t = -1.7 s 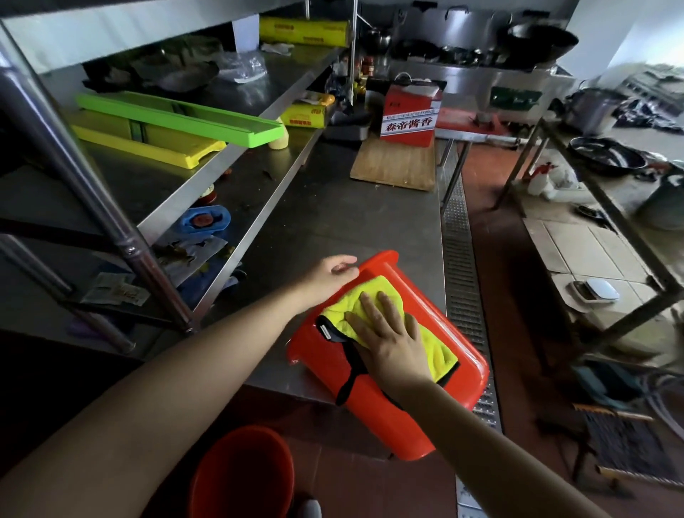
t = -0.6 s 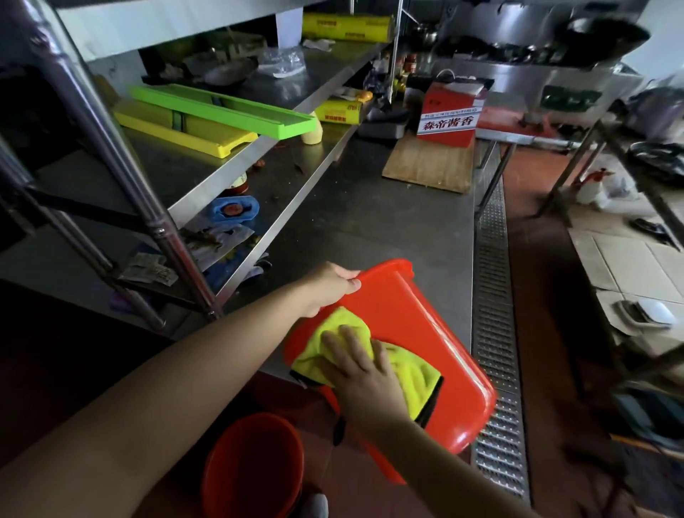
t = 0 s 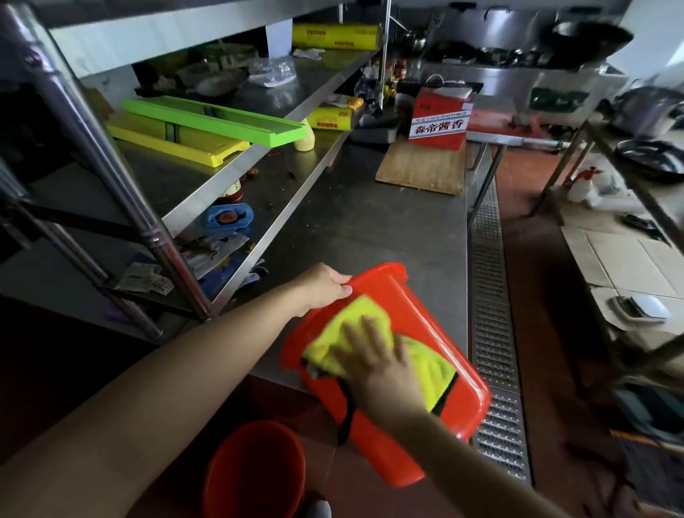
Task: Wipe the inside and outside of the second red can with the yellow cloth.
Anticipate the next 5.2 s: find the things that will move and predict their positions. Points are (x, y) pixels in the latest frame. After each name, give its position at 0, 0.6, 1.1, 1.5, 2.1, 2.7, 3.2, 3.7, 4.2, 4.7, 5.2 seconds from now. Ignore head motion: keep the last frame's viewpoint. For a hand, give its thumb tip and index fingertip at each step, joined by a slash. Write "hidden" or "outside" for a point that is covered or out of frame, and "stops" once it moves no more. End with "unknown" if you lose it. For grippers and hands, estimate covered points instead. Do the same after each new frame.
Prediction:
red plastic bucket with wire handle: (387, 368) (382, 370) (379, 367) (384, 370) (383, 369) (380, 368) (373, 370) (373, 373) (372, 375) (371, 384) (367, 376)
yellow cloth with black trim: (377, 355) (410, 345) (438, 348) (402, 376) (423, 396) (425, 421) (364, 367) (397, 379) (426, 416) (375, 336) (441, 421)
left hand: (351, 289)/(349, 278) (351, 288)/(347, 276) (350, 289)/(349, 276) (346, 294)/(345, 279) (347, 291)/(347, 277) (346, 294)/(345, 282) (343, 294)/(343, 282) (338, 300)/(337, 288) (335, 300)/(336, 287) (309, 313)/(329, 304) (324, 306)/(329, 290)
right hand: (350, 385)/(336, 354) (378, 349)/(378, 321) (421, 331)/(429, 310) (374, 399)/(362, 365) (401, 420)/(389, 383) (409, 454)/(395, 411) (341, 387)/(329, 352) (363, 394)/(361, 358) (403, 439)/(398, 400) (345, 335)/(344, 306) (424, 437)/(418, 402)

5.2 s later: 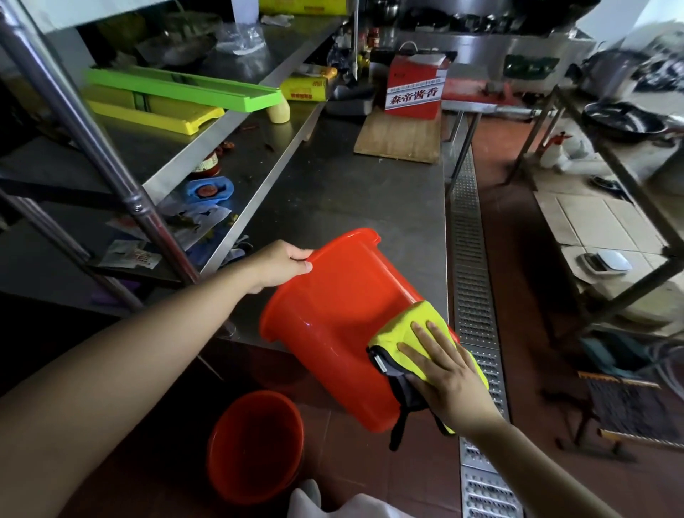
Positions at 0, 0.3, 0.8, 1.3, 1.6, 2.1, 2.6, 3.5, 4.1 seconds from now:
red plastic bucket with wire handle: (355, 326) (355, 327) (345, 336) (342, 333) (343, 336) (375, 312) (373, 311) (362, 320) (364, 320)
yellow cloth with black trim: (423, 358) (422, 361) (357, 286) (419, 359) (418, 367) (401, 315) (377, 308) (393, 273) (407, 273)
left hand: (311, 265)/(314, 252) (342, 239)/(338, 235) (319, 255)/(315, 246) (324, 253)/(330, 250) (362, 238)/(354, 250) (346, 237)/(348, 230) (364, 228)/(356, 224) (352, 238)/(340, 236) (352, 242)/(337, 240)
right hand: (409, 372)/(402, 344) (403, 376)/(395, 348) (332, 290)/(325, 267) (408, 372)/(403, 343) (402, 381)/(395, 353) (372, 320)/(370, 293) (348, 321)/(345, 293) (368, 272)/(367, 251) (389, 260)/(395, 245)

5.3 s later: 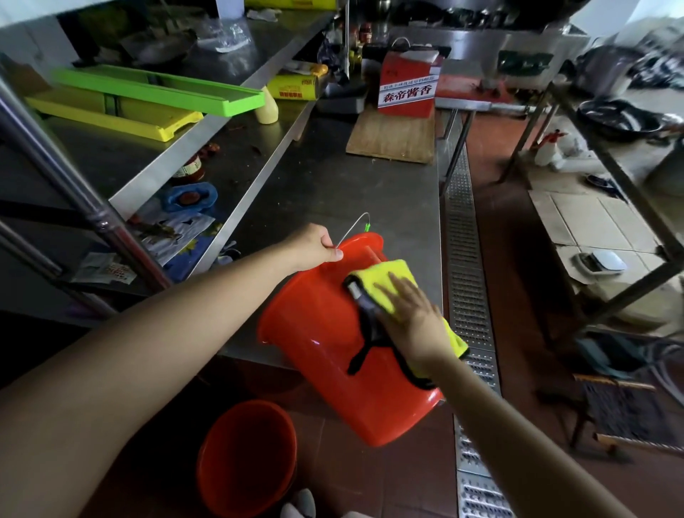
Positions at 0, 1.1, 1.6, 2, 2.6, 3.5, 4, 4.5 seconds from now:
red plastic bucket with wire handle: (351, 336) (355, 334) (351, 337) (353, 341) (346, 339) (342, 345) (345, 354) (339, 354)
yellow cloth with black trim: (402, 315) (390, 372) (434, 380) (369, 349) (400, 384) (413, 380) (360, 312) (418, 382)
left hand: (343, 253)/(328, 252) (340, 255)/(327, 255) (341, 254)/(330, 256) (338, 258)/(323, 258) (334, 260)/(322, 261) (327, 266)/(315, 268) (306, 277)/(298, 277) (310, 278)/(299, 278)
right hand: (377, 313)/(379, 286) (364, 401)/(348, 368) (410, 402)/(414, 366) (338, 373)/(330, 334) (379, 417)/(373, 377) (396, 402)/(394, 368) (329, 314)/(326, 285) (401, 400)/(397, 368)

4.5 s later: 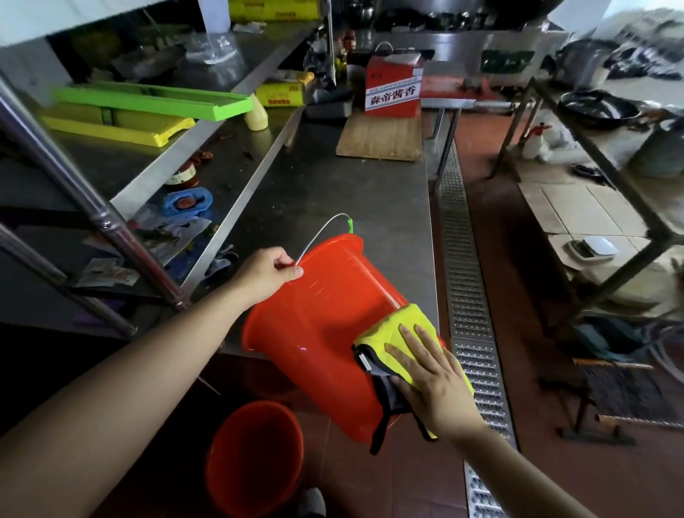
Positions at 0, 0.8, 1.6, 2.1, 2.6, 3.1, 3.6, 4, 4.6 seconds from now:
red plastic bucket with wire handle: (333, 336) (326, 348) (348, 332) (329, 329) (343, 308) (364, 253) (347, 236) (349, 302) (352, 297)
yellow cloth with black trim: (409, 358) (385, 336) (402, 364) (402, 362) (441, 347) (430, 259) (393, 190) (367, 257) (354, 254)
left hand: (303, 268)/(293, 268) (291, 280)/(281, 278) (325, 259)/(342, 235) (376, 447)/(345, 371) (387, 378)/(372, 305) (372, 236)/(360, 186) (325, 194)/(310, 196) (314, 269)/(302, 269) (323, 302)/(305, 257)
right hand: (394, 376)/(390, 347) (363, 344)/(357, 317) (382, 382)/(381, 349) (389, 372)/(386, 343) (443, 352)/(441, 323) (417, 256)/(418, 226) (362, 185)/(356, 163) (339, 257)/(334, 237) (313, 252)/(321, 235)

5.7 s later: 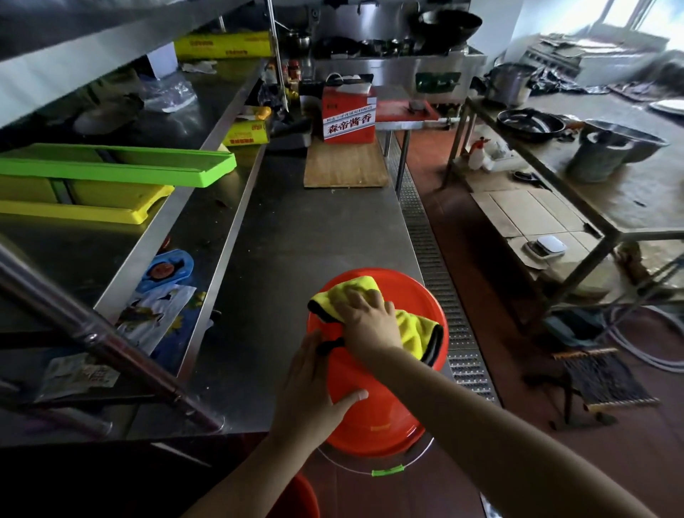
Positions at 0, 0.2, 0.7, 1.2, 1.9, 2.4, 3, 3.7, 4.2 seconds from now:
yellow cloth with black trim: (374, 317) (428, 310) (434, 319) (448, 336) (381, 307) (455, 336) (408, 365) (355, 306) (396, 283)
left hand: (368, 391)/(328, 331) (368, 389)/(325, 329) (372, 390)/(328, 328) (374, 391)/(330, 333) (372, 386)/(330, 333) (375, 387)/(329, 331) (363, 399)/(325, 346) (359, 390)/(332, 341) (361, 375)/(343, 342)
right hand: (346, 323)/(334, 300) (408, 305)/(395, 286) (419, 316)/(406, 292) (409, 343)/(405, 314) (351, 317)/(337, 296) (428, 335)/(407, 315) (404, 412)/(367, 387) (333, 306)/(305, 298) (377, 272)/(353, 257)

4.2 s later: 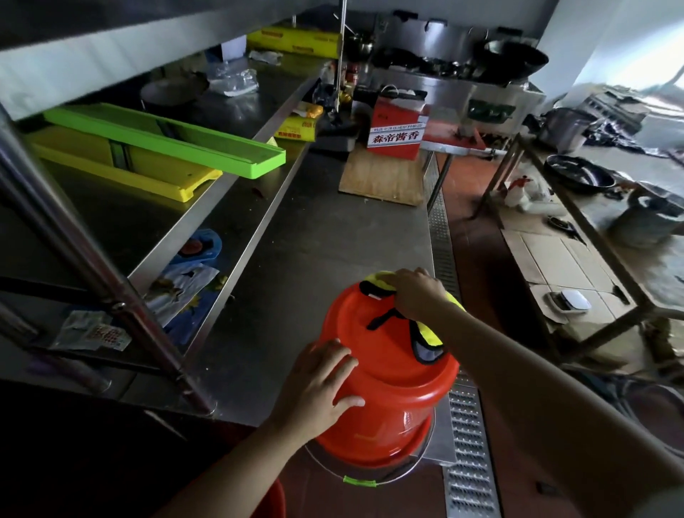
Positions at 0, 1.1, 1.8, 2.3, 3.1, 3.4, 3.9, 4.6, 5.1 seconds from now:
red plastic bucket with wire handle: (387, 370) (380, 377) (370, 369) (378, 367) (378, 367) (378, 367) (378, 367) (378, 367) (382, 373)
yellow cloth with black trim: (417, 312) (443, 415) (372, 355) (328, 324) (244, 396) (252, 421) (256, 396) (267, 405) (267, 405)
left hand: (364, 398)/(353, 360) (361, 394)/(348, 338) (308, 319)/(320, 319) (275, 312)/(291, 316) (237, 374)/(235, 349) (227, 398)/(218, 383) (237, 364)/(242, 337) (313, 293)/(308, 282) (373, 340)/(335, 303)
right hand: (401, 296)/(379, 276) (432, 443)/(409, 392) (342, 367)/(321, 343) (308, 335)/(290, 295) (286, 366)/(280, 356) (287, 393)/(280, 387) (273, 349)/(270, 351) (367, 293)/(357, 279) (413, 346)/(444, 309)

